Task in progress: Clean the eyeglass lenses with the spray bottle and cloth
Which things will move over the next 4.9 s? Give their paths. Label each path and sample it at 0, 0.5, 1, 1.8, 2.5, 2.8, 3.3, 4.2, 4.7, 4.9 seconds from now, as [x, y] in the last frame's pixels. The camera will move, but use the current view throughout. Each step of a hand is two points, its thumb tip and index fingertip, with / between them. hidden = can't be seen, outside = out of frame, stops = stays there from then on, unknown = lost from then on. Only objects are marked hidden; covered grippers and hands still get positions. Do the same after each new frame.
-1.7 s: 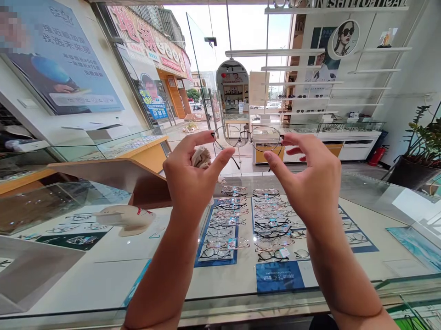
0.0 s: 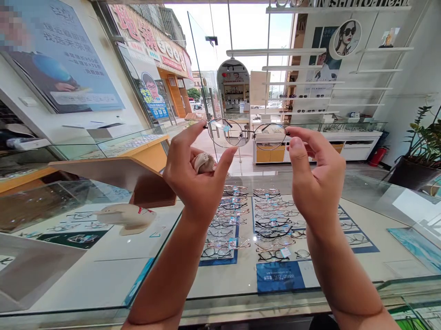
thin round metal eyeglasses with black temple tips: [249, 134] [250, 134] [251, 135] [251, 135] [252, 136] [251, 137] [248, 139] [245, 142] [253, 140] [254, 144]
beige cleaning cloth: [203, 163] [204, 163] [205, 165] [207, 162] [210, 160] [209, 159] [203, 159] [206, 162] [231, 186] [235, 193]
left hand: [232, 148]/[205, 124] [233, 147]/[207, 125] [237, 152]/[209, 130] [238, 154]/[212, 129] [240, 150]/[219, 129] [243, 151]/[215, 128] [240, 152]/[210, 133] [237, 151]/[207, 139] [233, 142]/[228, 146] [241, 144]/[247, 151]
right hand: [295, 142]/[280, 130] [299, 142]/[283, 132] [300, 138]/[287, 135] [293, 138]/[287, 141] [294, 138]/[290, 131] [291, 139]/[288, 131] [287, 140]/[282, 135] [283, 139]/[280, 138] [270, 146]/[266, 137] [253, 158]/[252, 150]

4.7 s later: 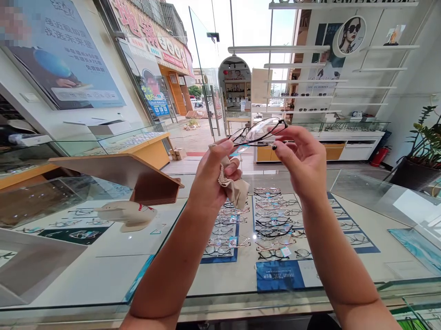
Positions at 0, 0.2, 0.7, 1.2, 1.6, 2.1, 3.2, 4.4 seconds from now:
thin round metal eyeglasses with black temple tips: [256, 138] [257, 142] [258, 146] [226, 185] [230, 224] [224, 227] [233, 231] [233, 231]
thin round metal eyeglasses with blue tag: hidden hidden hidden hidden hidden [224, 207] [225, 208] [252, 184]
beige cleaning cloth: [233, 185] [237, 192] [235, 201] [209, 201] hidden hidden hidden [240, 196]
left hand: [235, 139]/[229, 144] [243, 142]/[249, 150] [249, 150]/[258, 158] [207, 184]/[205, 191] [217, 219]/[215, 215] [216, 225]/[213, 221] [223, 215]/[218, 211] [254, 196]/[249, 189]
right hand: [273, 144]/[269, 135] [256, 156]/[254, 149] [261, 163]/[259, 160] [233, 190]/[233, 189] [235, 224]/[234, 224] [232, 229]/[234, 235] [266, 182]/[269, 195] [254, 185]/[258, 189]

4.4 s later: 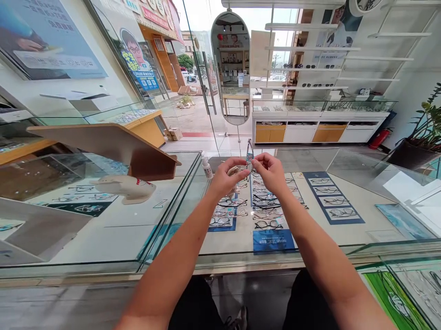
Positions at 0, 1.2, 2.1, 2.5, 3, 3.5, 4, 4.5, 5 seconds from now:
thin round metal eyeglasses with blue tag: [248, 159] [248, 161] [236, 158] [238, 160] [243, 158] [268, 147] [263, 150] [258, 154] [255, 158]
beige cleaning cloth: [236, 171] [236, 175] [227, 173] [229, 171] [230, 177] [219, 177] [211, 177] [220, 175] [230, 186]
small white spray bottle: [207, 166] [207, 166] [207, 166] [207, 166] [207, 166] [202, 163] [196, 159] [209, 152] [221, 161]
left hand: [250, 170]/[245, 164] [247, 168]/[244, 173] [239, 158]/[237, 163] [241, 162]/[239, 165] [238, 159]/[236, 160] unknown
right hand: [250, 159]/[254, 165] [268, 153]/[269, 152] [261, 169]/[259, 156] [252, 173]/[251, 161] [237, 172]/[238, 164] [250, 161]/[250, 154] [250, 161]/[248, 158] [246, 163]/[243, 161] [248, 161]/[244, 170]

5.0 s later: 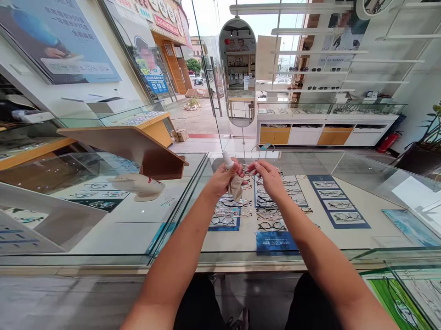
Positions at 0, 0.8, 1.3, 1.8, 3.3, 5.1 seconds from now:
thin round metal eyeglasses with blue tag: [260, 159] [249, 164] [256, 160] [259, 162] [250, 160] [272, 153]
beige cleaning cloth: [236, 186] [234, 183] [241, 179] [209, 173] [238, 174] [249, 170]
small white spray bottle: [229, 162] [235, 167] [238, 170] [209, 158] [213, 169] [213, 169]
left hand: [240, 164]/[236, 170] [238, 158]/[237, 174] [246, 165]/[240, 177] [217, 158]/[210, 162] unknown
right hand: [254, 162]/[250, 171] [244, 169]/[241, 181] [255, 161]/[250, 167] [259, 159]/[254, 165] [253, 164]/[247, 171] [270, 151]/[264, 158]

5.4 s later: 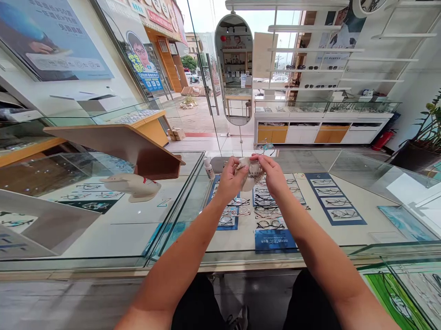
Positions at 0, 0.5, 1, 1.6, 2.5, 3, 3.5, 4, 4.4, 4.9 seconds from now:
thin round metal eyeglasses with blue tag: [263, 154] [262, 154] [256, 155] [252, 155] stops
left hand: [252, 166]/[240, 168] [248, 160]/[250, 169] [257, 170]/[248, 163] [257, 173]/[254, 177] [260, 174]/[257, 173] [260, 172]/[255, 167] [251, 163]/[250, 171] [261, 174]/[256, 172] [251, 163]/[250, 175] [260, 176]/[256, 179]
right hand: [258, 155]/[252, 160] [259, 154]/[252, 157] [254, 158]/[245, 159] [253, 159]/[244, 160] [256, 158]/[248, 160] [256, 156]/[244, 161] [253, 158]/[240, 163] [253, 159]/[246, 163] [252, 159]/[243, 163] [256, 158]/[249, 162]

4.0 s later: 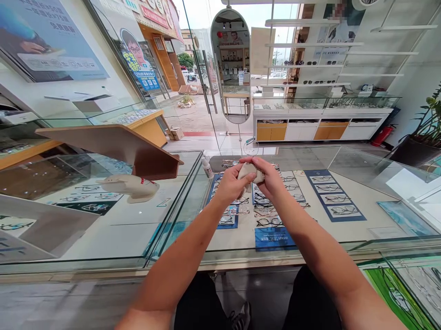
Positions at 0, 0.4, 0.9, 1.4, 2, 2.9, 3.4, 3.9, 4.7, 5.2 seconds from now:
thin round metal eyeglasses with blue tag: [247, 155] [248, 155] [248, 155] [248, 154] [248, 154] [240, 172] stops
beige cleaning cloth: [249, 173] [247, 175] [251, 174] [249, 172] [245, 174] [241, 169] [239, 166] [239, 168] stops
left hand: [259, 173]/[255, 171] [249, 162]/[248, 174] [258, 174]/[254, 178] [260, 176]/[254, 168] [248, 162]/[248, 169] unknown
right hand: [251, 157]/[244, 161] [250, 158]/[241, 161] [254, 156]/[247, 160] [252, 157]/[245, 160] [248, 159]/[238, 162] [242, 169]/[238, 176] [244, 169]/[245, 178] [242, 171]/[242, 182] [245, 169]/[248, 179] [243, 171]/[245, 182]

